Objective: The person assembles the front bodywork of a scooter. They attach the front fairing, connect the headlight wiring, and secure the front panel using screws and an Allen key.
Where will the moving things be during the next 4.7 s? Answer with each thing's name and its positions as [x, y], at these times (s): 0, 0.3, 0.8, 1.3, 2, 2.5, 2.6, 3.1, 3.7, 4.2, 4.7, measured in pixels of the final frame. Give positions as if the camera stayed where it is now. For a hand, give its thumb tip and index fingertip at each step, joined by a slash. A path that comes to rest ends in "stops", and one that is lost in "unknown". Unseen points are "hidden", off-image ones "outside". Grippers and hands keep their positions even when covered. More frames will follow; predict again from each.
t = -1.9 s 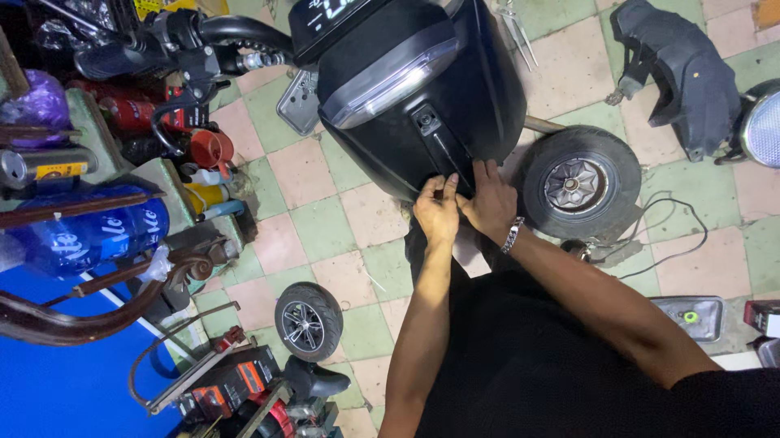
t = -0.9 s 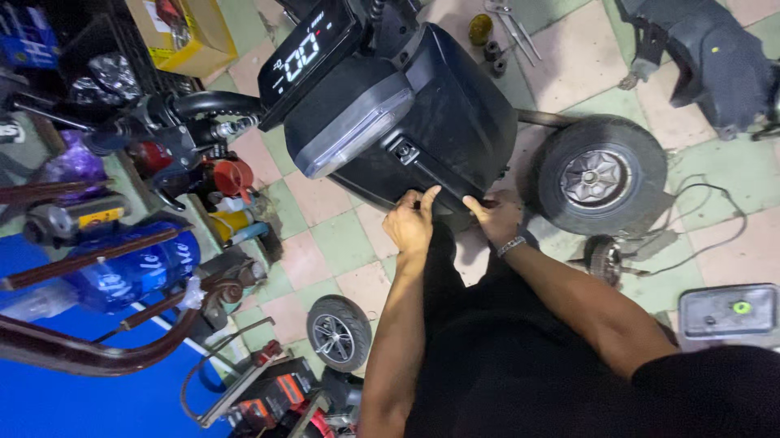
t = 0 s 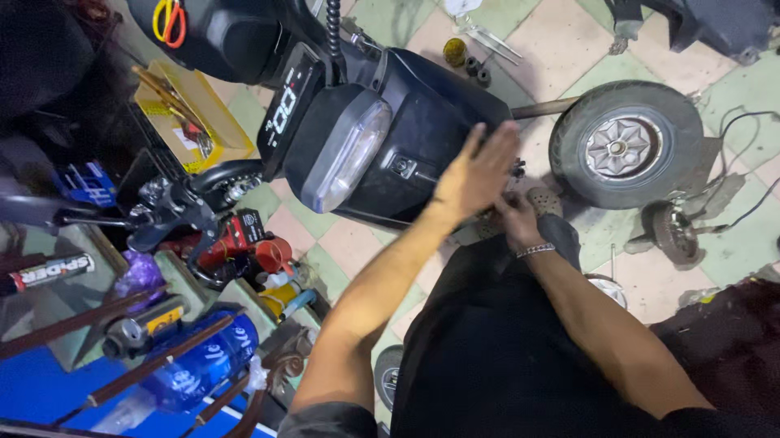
small red and black emblem badge: hidden hidden hidden hidden hidden hidden hidden hidden hidden [330, 160] [325, 210]
left hand: [512, 182]/[523, 143] [544, 244]/[567, 212] [499, 234]/[523, 206] [452, 215]/[476, 184] [406, 260]/[406, 254] [354, 248]/[357, 247] [337, 252]/[340, 249] [307, 228]/[312, 225] [330, 207]/[330, 208] [336, 159]/[336, 157] [316, 210]/[324, 209]
right hand: [487, 191]/[493, 186] [507, 213]/[535, 199] [484, 293]/[490, 287] [497, 238]/[501, 220] [450, 259]/[448, 237] [372, 240]/[374, 228] [359, 242]/[364, 232] [354, 229]/[367, 225] [321, 211]/[329, 207] [358, 231]/[364, 229] [303, 217]/[305, 199]

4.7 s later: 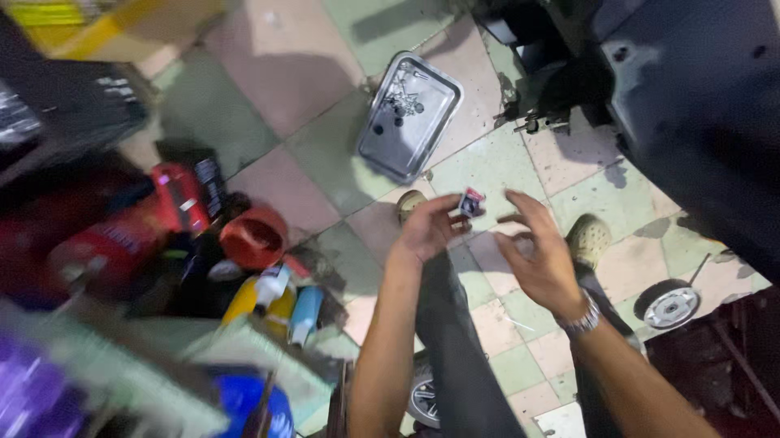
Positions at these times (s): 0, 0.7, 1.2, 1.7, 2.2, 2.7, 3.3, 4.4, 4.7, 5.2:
small red and black emblem badge: [472, 203] outside outside outside outside outside outside hidden outside outside
left hand: [450, 200]/[466, 201] outside outside outside outside outside outside outside outside outside
right hand: [499, 238]/[505, 199] outside outside outside outside outside outside outside outside outside

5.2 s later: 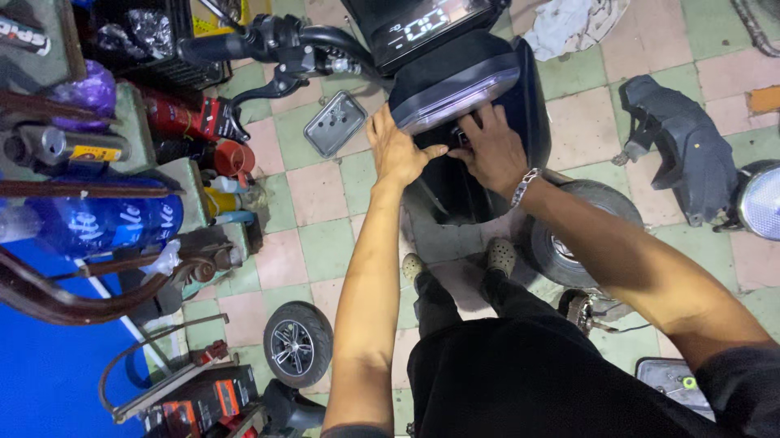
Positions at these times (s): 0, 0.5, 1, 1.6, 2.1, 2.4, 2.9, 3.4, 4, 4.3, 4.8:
small red and black emblem badge: [461, 136] [474, 146] stops
long silver Allen key: hidden hidden hidden hidden hidden [340, 145] hidden hidden [363, 236] [428, 214] hidden
left hand: [448, 152]/[414, 100] [446, 172]/[404, 139] [394, 232]/[391, 230] [309, 176]/[309, 178] [338, 142]/[337, 142] [341, 155]/[335, 155] [342, 142]/[339, 143] [326, 191]/[320, 194] [370, 241]/[375, 239] [412, 214]/[418, 211] [437, 160]/[440, 154]
right hand: [456, 156]/[460, 117] [486, 167]/[501, 144] [434, 232]/[437, 230] [318, 173]/[324, 175] [322, 183]/[327, 187] [328, 206]/[334, 210] [327, 204]/[333, 207] [317, 215]/[329, 207] [383, 251]/[390, 248] [439, 229]/[452, 215] [491, 174]/[501, 157]

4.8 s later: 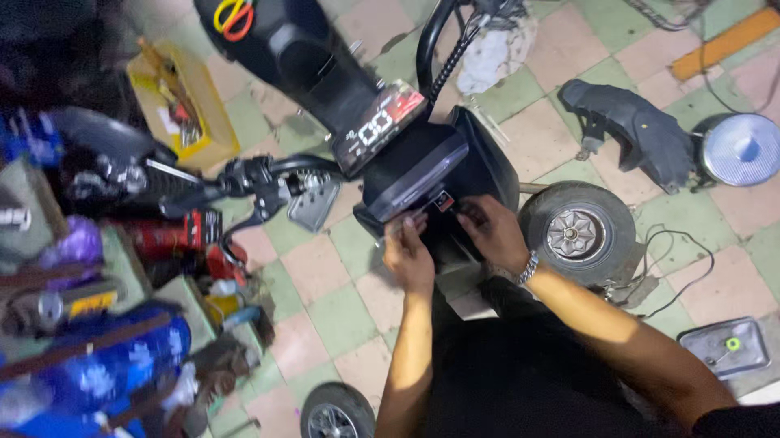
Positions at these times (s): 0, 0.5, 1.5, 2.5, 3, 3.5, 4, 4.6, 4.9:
small red and black emblem badge: [442, 201] [437, 196] [430, 194] [433, 209] [427, 194] stops
long silver Allen key: hidden hidden hidden hidden hidden [448, 214] [500, 164] [481, 154] [468, 141]
scooter handlebar with display and headlight: [396, 148] [396, 148] [396, 148] [396, 148] [396, 148] [396, 148] [396, 148] [393, 115] [389, 112]
left hand: [408, 219]/[409, 213] [394, 200]/[397, 201] [401, 189]/[409, 187] [387, 191]/[382, 194] [366, 267]/[370, 260] [441, 213]/[439, 205] [249, 210]/[205, 211] [325, 233]/[319, 258] [342, 231]/[313, 240]
right hand: [459, 216]/[463, 199] [437, 207]/[431, 182] [432, 201]/[430, 174] [466, 197]/[474, 198] [469, 198]/[475, 205] [465, 223]/[457, 199] [479, 167]/[472, 171] [458, 166]/[457, 169] [449, 161]/[447, 163]

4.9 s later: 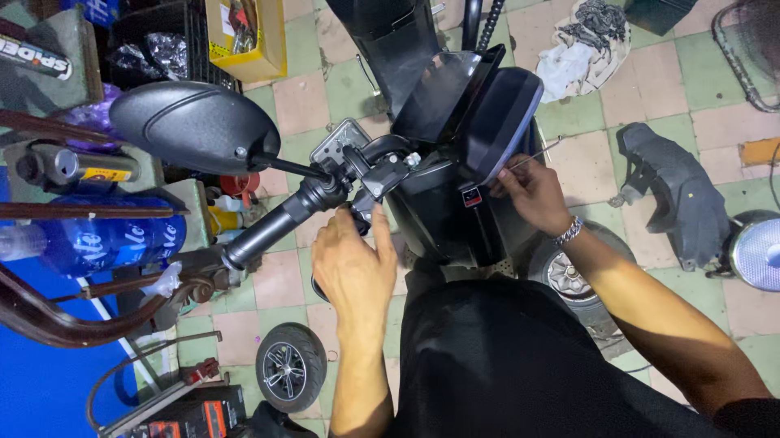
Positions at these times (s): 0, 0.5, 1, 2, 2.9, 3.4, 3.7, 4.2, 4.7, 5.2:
small red and black emblem badge: [470, 195] [470, 195] hidden hidden [444, 311] [499, 374] [512, 358] [471, 219] [462, 202] [460, 202]
long silver Allen key: [526, 158] [517, 152] [507, 145] [619, 364] [484, 391] [509, 414] [534, 405] [505, 247] [497, 234] [506, 199]
scooter handlebar with display and headlight: [473, 107] [453, 112] stops
left hand: [379, 208]/[347, 205] [471, 199]/[464, 181] [478, 194]/[478, 192] [406, 317]/[404, 316] [445, 304]/[440, 302] [483, 378]/[491, 368] [496, 354]/[498, 343] [465, 224]/[458, 216] [456, 209]/[451, 207] [454, 208]/[447, 208]
right hand: [500, 171]/[496, 172] [492, 168]/[487, 168] [481, 172]/[486, 175] [587, 342]/[571, 347] [485, 379]/[479, 372] [496, 393]/[507, 381] [512, 363]/[521, 345] [480, 219]/[479, 213] [470, 209]/[483, 194] [462, 203]/[536, 140]

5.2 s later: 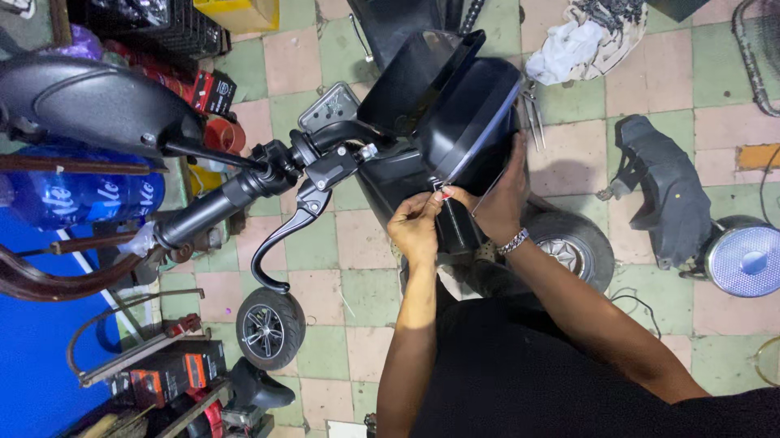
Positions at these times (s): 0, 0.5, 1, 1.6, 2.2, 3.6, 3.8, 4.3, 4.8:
long silver Allen key: [487, 191] [487, 177] [506, 145] [536, 97] [519, 189] [462, 251] [452, 247] [445, 242] [454, 242]
scooter handlebar with display and headlight: [445, 97] [445, 97] [445, 97] [438, 79] [426, 110] hidden hidden hidden hidden
left hand: [437, 193]/[430, 193] [441, 187]/[366, 163] [442, 194]/[372, 155] [344, 114]/[349, 98] [307, 97]/[323, 86] [456, 245]/[447, 226] [437, 233]/[430, 208] [411, 248]/[407, 231] [404, 251]/[395, 242]
right hand: [445, 190]/[524, 133] [444, 190]/[530, 122] [446, 195]/[525, 125] [493, 68]/[505, 47] [495, 157]/[513, 129] [460, 240]/[457, 228] [451, 234]/[446, 224] [442, 229]/[433, 219] [445, 233]/[439, 222]

